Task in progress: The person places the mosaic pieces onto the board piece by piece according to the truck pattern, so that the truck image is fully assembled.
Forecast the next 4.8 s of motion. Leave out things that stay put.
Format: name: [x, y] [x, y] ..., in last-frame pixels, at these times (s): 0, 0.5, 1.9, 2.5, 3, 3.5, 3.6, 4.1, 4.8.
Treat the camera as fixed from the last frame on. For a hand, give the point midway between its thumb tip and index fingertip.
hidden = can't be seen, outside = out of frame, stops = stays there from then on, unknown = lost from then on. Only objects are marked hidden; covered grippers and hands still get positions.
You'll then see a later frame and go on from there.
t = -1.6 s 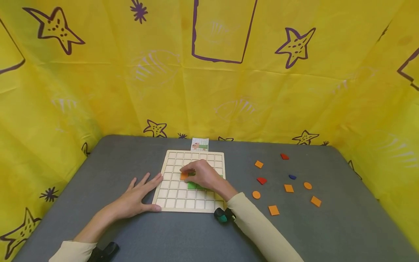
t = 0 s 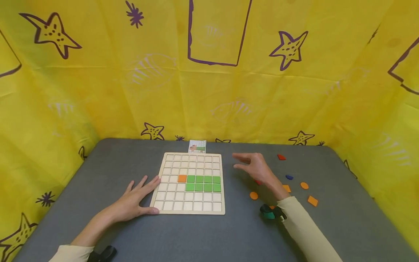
orange square tile: hidden hidden [251, 163] [238, 162] [226, 164] [211, 167] [209, 167] [195, 168] [180, 168]
right hand: [231, 162] [249, 161] [249, 162] [235, 161] [222, 163] [207, 167] [204, 167] [191, 169] [175, 169]

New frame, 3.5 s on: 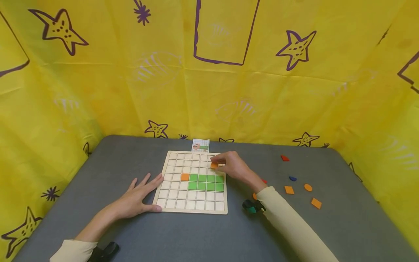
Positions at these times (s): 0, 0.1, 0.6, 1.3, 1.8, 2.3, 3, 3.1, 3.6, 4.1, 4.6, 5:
orange square tile: [214, 166] [212, 166] [198, 167] [183, 167] [186, 169] stops
right hand: [210, 166] [208, 166] [194, 168] [178, 167] [180, 170] [181, 169] [199, 163] [206, 162] [230, 165] [251, 173] [262, 180] [260, 182]

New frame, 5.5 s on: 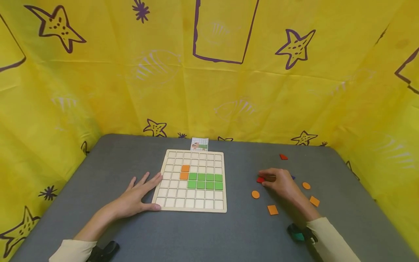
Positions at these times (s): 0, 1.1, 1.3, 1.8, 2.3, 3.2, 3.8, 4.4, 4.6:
red quarter-circle tile: [261, 180] [236, 172] [231, 171] [215, 170] [204, 170] [184, 166] [177, 168] stops
right hand: [259, 179] [234, 173] [227, 172] [212, 171] [201, 170] [180, 167] [172, 168] [173, 168] [178, 166]

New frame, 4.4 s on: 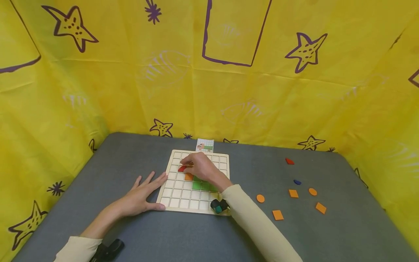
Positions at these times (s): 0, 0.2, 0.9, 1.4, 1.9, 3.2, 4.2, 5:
red quarter-circle tile: [289, 161] [289, 161] [289, 161] [289, 161] [289, 161] [285, 162] [278, 164] [259, 162]
right hand: [178, 168] [183, 167] [210, 162] [234, 162] [256, 162] [284, 162] [278, 164] [258, 162]

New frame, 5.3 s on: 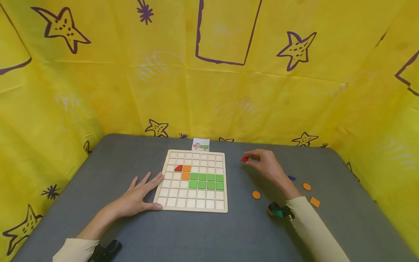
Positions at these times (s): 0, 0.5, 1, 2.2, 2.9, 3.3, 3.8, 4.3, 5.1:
red quarter-circle tile: [244, 159] [230, 162] [212, 165] [183, 170] [172, 173] [169, 175] stops
right hand: [244, 160] [228, 163] [210, 166] [179, 172] [168, 174] [165, 174] [165, 176] [165, 176] [177, 176]

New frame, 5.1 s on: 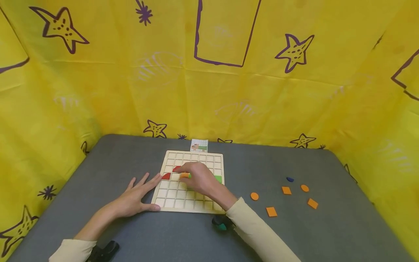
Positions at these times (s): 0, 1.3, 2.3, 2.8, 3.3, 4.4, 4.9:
orange square tile: [286, 190] hidden [286, 190] [286, 190] [275, 186] [239, 181] [225, 181]
right hand: [175, 177] [251, 176] [286, 192] [285, 192] [275, 188] [237, 184] [222, 184]

